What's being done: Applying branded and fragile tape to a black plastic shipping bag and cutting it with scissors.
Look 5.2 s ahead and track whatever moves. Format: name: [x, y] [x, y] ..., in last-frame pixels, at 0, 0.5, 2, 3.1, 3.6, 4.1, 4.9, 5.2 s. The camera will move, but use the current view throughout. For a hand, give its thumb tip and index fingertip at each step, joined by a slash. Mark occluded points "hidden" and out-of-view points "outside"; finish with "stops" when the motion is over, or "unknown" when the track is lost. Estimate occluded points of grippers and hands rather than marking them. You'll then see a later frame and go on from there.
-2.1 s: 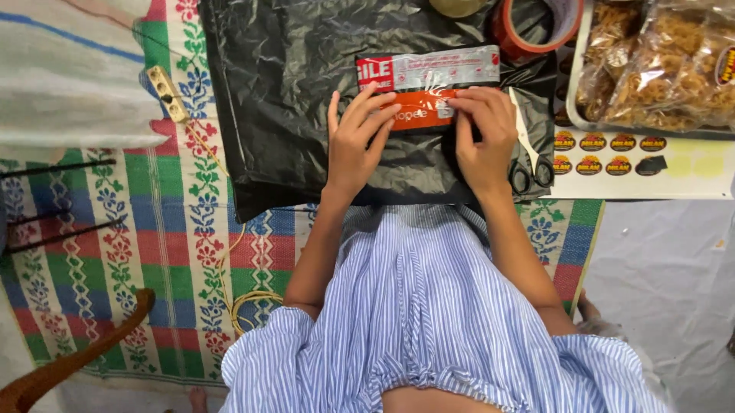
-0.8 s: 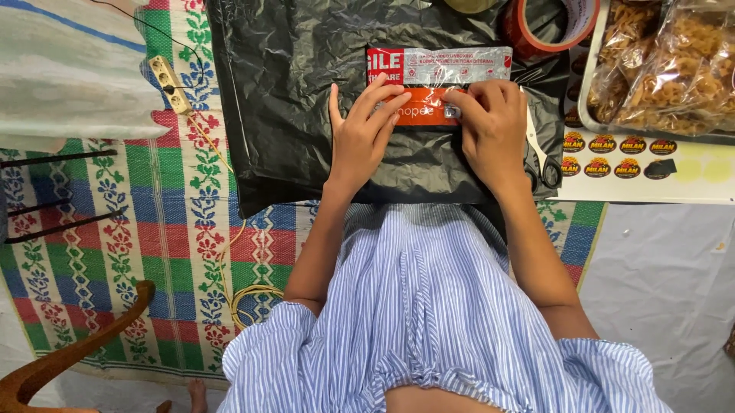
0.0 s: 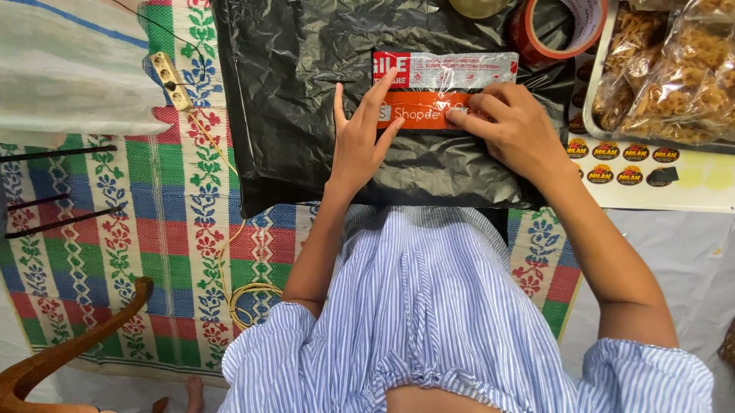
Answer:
left hand: [402, 117]/[392, 76] [401, 118]/[391, 76] [401, 118]/[391, 78] [402, 117]/[391, 73] [404, 119]/[394, 75] [404, 118]/[397, 77] [466, 116]/[471, 100] [463, 117]/[470, 104]
right hand: [477, 110]/[452, 112] [462, 107]/[438, 110] [437, 102]/[415, 105] [414, 103]/[395, 109] [443, 118]/[416, 108] [504, 128]/[488, 126] [503, 121]/[496, 120] [503, 121]/[494, 120]

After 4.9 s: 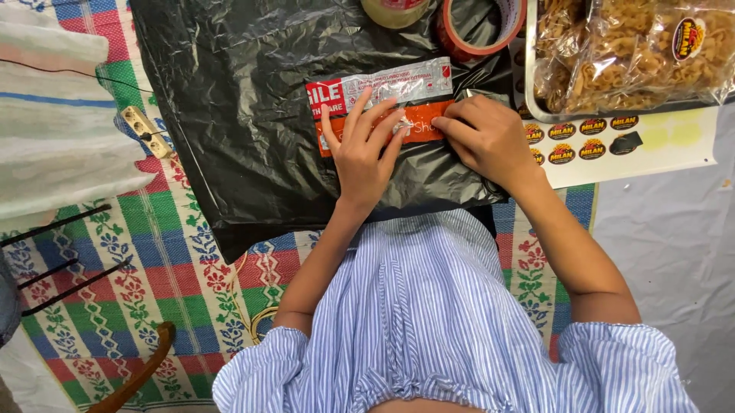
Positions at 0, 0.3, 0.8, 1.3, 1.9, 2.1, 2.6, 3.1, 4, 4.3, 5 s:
right hand: [443, 123]/[438, 123] [444, 124]/[436, 123] [442, 122]/[428, 119] [441, 124]/[417, 113] [440, 128]/[412, 111] [442, 127]/[422, 116] [439, 130]/[420, 118] [444, 128]/[440, 131] [447, 124]/[447, 124] [443, 120]/[444, 119] [445, 122]/[430, 116]

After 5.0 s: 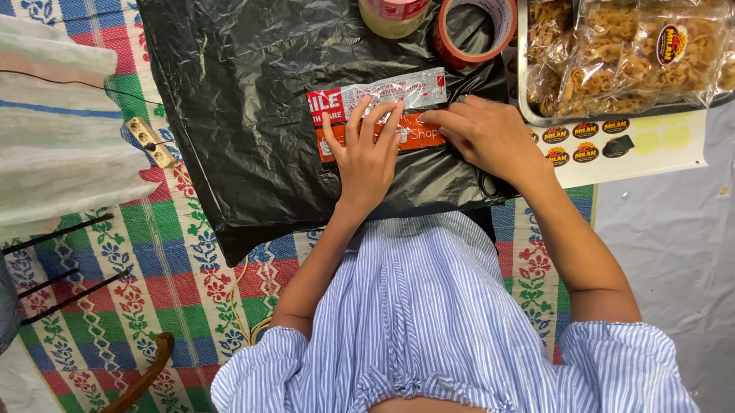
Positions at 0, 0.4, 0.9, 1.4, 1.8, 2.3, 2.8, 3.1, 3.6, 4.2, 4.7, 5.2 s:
left hand: [398, 132]/[402, 104] [398, 133]/[402, 105] [399, 131]/[403, 104] [399, 131]/[403, 103] [399, 132]/[403, 102] [393, 133]/[390, 102] [365, 139]/[350, 105] [365, 139]/[349, 105] [364, 139]/[348, 104] [406, 139]/[413, 131] stops
right hand: [442, 126]/[428, 120] [438, 126]/[436, 121] [441, 129]/[443, 125] [441, 125]/[439, 111] [443, 126]/[437, 113] [442, 130]/[441, 127] [428, 135]/[428, 130] [417, 148]/[429, 131] [425, 136]/[428, 130] [430, 133]/[413, 133] [427, 139]/[418, 137] [445, 139]/[428, 142]

